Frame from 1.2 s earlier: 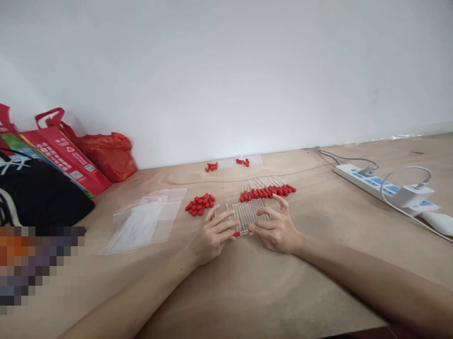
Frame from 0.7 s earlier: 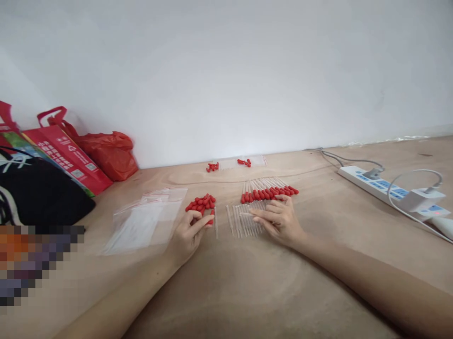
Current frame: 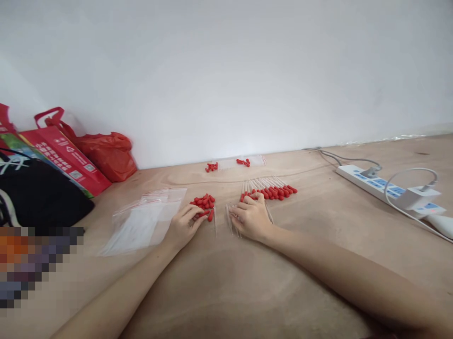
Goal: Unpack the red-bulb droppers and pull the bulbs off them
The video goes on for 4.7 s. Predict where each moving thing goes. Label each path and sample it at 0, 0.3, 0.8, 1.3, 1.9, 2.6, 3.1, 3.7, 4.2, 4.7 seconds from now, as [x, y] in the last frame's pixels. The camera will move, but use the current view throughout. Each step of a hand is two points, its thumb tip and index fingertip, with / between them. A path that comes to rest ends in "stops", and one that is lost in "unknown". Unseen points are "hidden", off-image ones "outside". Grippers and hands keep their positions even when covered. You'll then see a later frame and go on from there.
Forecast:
red rubber bulb: [242, 199] [242, 199] [242, 199] [242, 196] [227, 223] [234, 228] [212, 225] [185, 200] [179, 201] hidden
clear glass dropper tube: hidden hidden hidden [244, 186] [237, 211] [244, 226] [262, 214] [250, 219] [244, 220] hidden
left hand: [204, 215]/[206, 214] [201, 219]/[206, 219] [219, 212]/[219, 212] [241, 199]/[238, 200] [222, 228]/[224, 226] [234, 228]/[237, 228] [213, 224]/[219, 224] [185, 202]/[181, 195] [183, 201]/[183, 199] [244, 198]/[236, 200]
right hand: [231, 214]/[231, 215] [222, 233]/[229, 221] [261, 211]/[261, 206] [272, 209]/[270, 205] [246, 223]/[240, 204] [246, 228]/[243, 225] [263, 216]/[260, 215] [250, 212]/[246, 211] [236, 233]/[242, 220] [277, 203]/[276, 204]

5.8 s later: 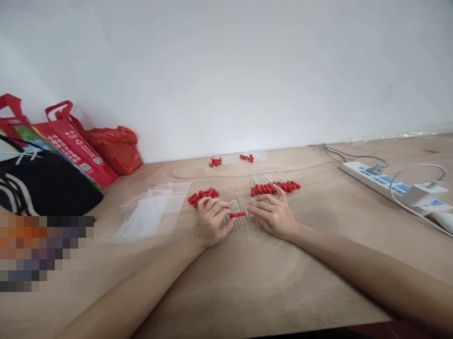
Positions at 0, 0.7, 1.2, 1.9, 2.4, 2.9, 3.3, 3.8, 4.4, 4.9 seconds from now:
red rubber bulb: [237, 215] [240, 221] [226, 211] [184, 195] hidden hidden hidden hidden hidden hidden
red rubber bulb: hidden hidden [252, 193] [252, 193] [252, 193] [252, 189] [235, 199] [233, 215] [237, 219] [238, 224]
clear glass dropper tube: hidden hidden hidden hidden hidden [252, 180] [246, 188] [247, 212] [247, 218] [248, 223]
left hand: [234, 217]/[233, 215] [238, 221]/[239, 225] [222, 211]/[226, 208] [193, 194]/[190, 193] [211, 193]/[209, 193] [254, 193]/[249, 195] [231, 204]/[230, 205] [226, 218]/[229, 217] [239, 220]/[240, 220] [236, 224]/[238, 228]
right hand: [251, 214]/[246, 211] [253, 220]/[251, 220] [263, 208]/[259, 205] [241, 219]/[245, 212] [272, 189]/[273, 196] [280, 187]/[282, 200] [268, 200]/[265, 189] [252, 213]/[246, 206] [252, 218]/[248, 217] [255, 222]/[251, 222]

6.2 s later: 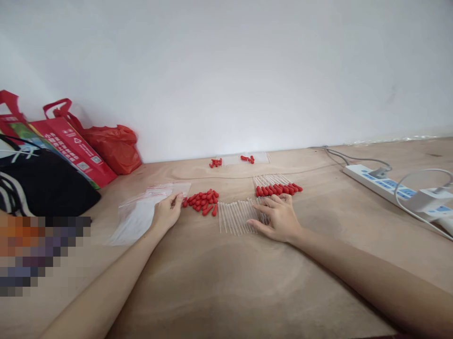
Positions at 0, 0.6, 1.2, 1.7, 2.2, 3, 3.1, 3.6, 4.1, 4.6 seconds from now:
red rubber bulb: hidden [258, 193] [254, 189] [238, 217] [238, 222] [200, 200] [190, 195] [178, 198] stops
clear glass dropper tube: hidden hidden [256, 181] [253, 214] [249, 221] [260, 198] [259, 197] [260, 212] [259, 217] hidden
left hand: [182, 196]/[184, 195] [231, 202]/[229, 202] [253, 191]/[249, 194] [230, 220]/[231, 218] [240, 226]/[242, 220] [197, 208]/[203, 201] [189, 200]/[193, 190] [188, 197]/[186, 194] [188, 196]/[185, 192] [238, 213]/[237, 207]
right hand: [251, 221]/[253, 210] [275, 193]/[273, 196] [276, 193]/[273, 196] [256, 215]/[247, 207] [253, 223]/[245, 218] [273, 205]/[265, 199] [271, 203]/[262, 197] [262, 207]/[257, 204] [257, 214]/[254, 208] [268, 235]/[260, 204]

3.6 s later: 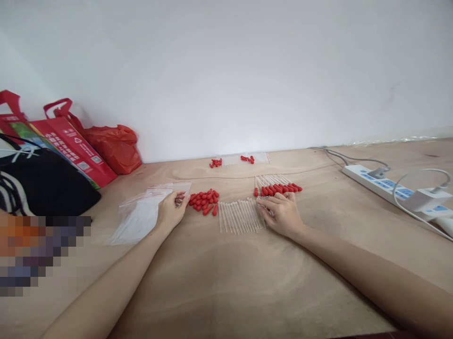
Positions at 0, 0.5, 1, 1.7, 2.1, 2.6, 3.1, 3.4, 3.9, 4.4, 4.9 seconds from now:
red rubber bulb: [256, 192] [256, 192] [256, 192] [252, 189] [232, 216] [237, 220] [241, 225] [227, 221] [179, 190] [183, 198] hidden
clear glass dropper tube: [256, 182] [256, 182] [256, 182] [255, 181] [252, 214] [252, 219] [252, 223] [260, 216] [269, 207] [263, 214] hidden
left hand: [189, 196]/[186, 193] [188, 196]/[186, 191] [238, 212]/[238, 206] [253, 190]/[248, 196] [229, 216]/[228, 217] [233, 221]/[234, 221] [241, 226]/[244, 226] [224, 221]/[230, 224] [181, 193]/[180, 185] [190, 195]/[188, 191] [255, 194]/[250, 191]
right hand: [262, 207]/[257, 204] [257, 214]/[254, 207] [268, 234]/[260, 204] [264, 228]/[260, 203] [260, 217]/[256, 197] [256, 221]/[250, 216] [255, 223]/[253, 223] [266, 217]/[265, 218] [271, 204]/[265, 201] [260, 214]/[259, 210] [264, 211]/[265, 202]

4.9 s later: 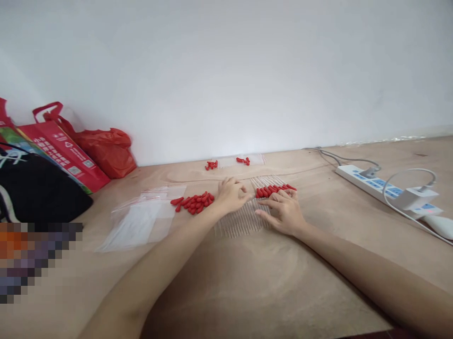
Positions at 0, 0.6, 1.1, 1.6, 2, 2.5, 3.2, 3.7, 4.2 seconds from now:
red rubber bulb: [258, 194] [248, 188] [231, 222] [234, 224] [223, 223] [174, 197] [171, 199] hidden hidden
clear glass dropper tube: hidden [251, 181] [245, 218] [245, 222] [253, 220] [263, 201] [261, 216] hidden hidden
left hand: [250, 196]/[245, 193] [247, 192]/[243, 196] [224, 224]/[226, 225] [237, 226]/[238, 223] [222, 223]/[225, 226] [176, 200]/[178, 192] [181, 198]/[179, 194] [247, 248]/[238, 208] [243, 234]/[238, 201]
right hand: [258, 214]/[260, 205] [270, 198]/[269, 199] [249, 225]/[242, 212] [248, 222]/[240, 222] [259, 218]/[255, 219] [267, 203]/[261, 200] [247, 227]/[251, 211] [264, 196]/[266, 194] [268, 192]/[265, 191]

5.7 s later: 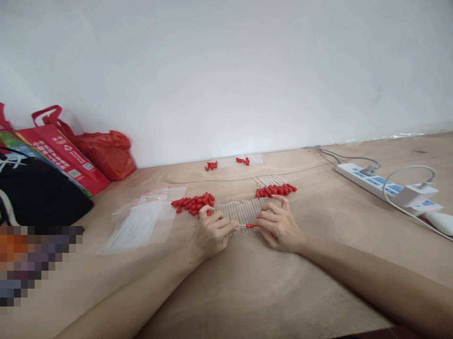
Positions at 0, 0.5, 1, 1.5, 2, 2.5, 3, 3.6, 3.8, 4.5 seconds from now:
red rubber bulb: [251, 226] [274, 203] stops
clear glass dropper tube: [239, 227] [221, 206] [219, 217] [217, 219] [217, 219] hidden hidden hidden hidden hidden
red rubber bulb: hidden hidden hidden hidden [275, 192] [256, 211] [249, 220] [251, 227] [271, 210] [282, 202]
clear glass dropper tube: hidden hidden hidden hidden [269, 183] [237, 210] [237, 221] [238, 227] [224, 216] [216, 215]
left hand: [237, 224]/[238, 226] [213, 216]/[219, 209] [216, 212]/[221, 212] [230, 236]/[227, 215] [224, 234]/[219, 209] [229, 221]/[229, 204] [236, 222]/[235, 224] [232, 225]/[231, 229] [220, 217]/[221, 220] [214, 212]/[217, 215]
right hand: [256, 227]/[254, 228] [281, 207]/[274, 204] [275, 206]/[279, 206] [276, 194]/[279, 191] [275, 192]/[274, 191] [264, 212]/[258, 210] [250, 222]/[247, 218] [257, 225]/[254, 227] [271, 212]/[267, 212] [278, 201]/[283, 203]

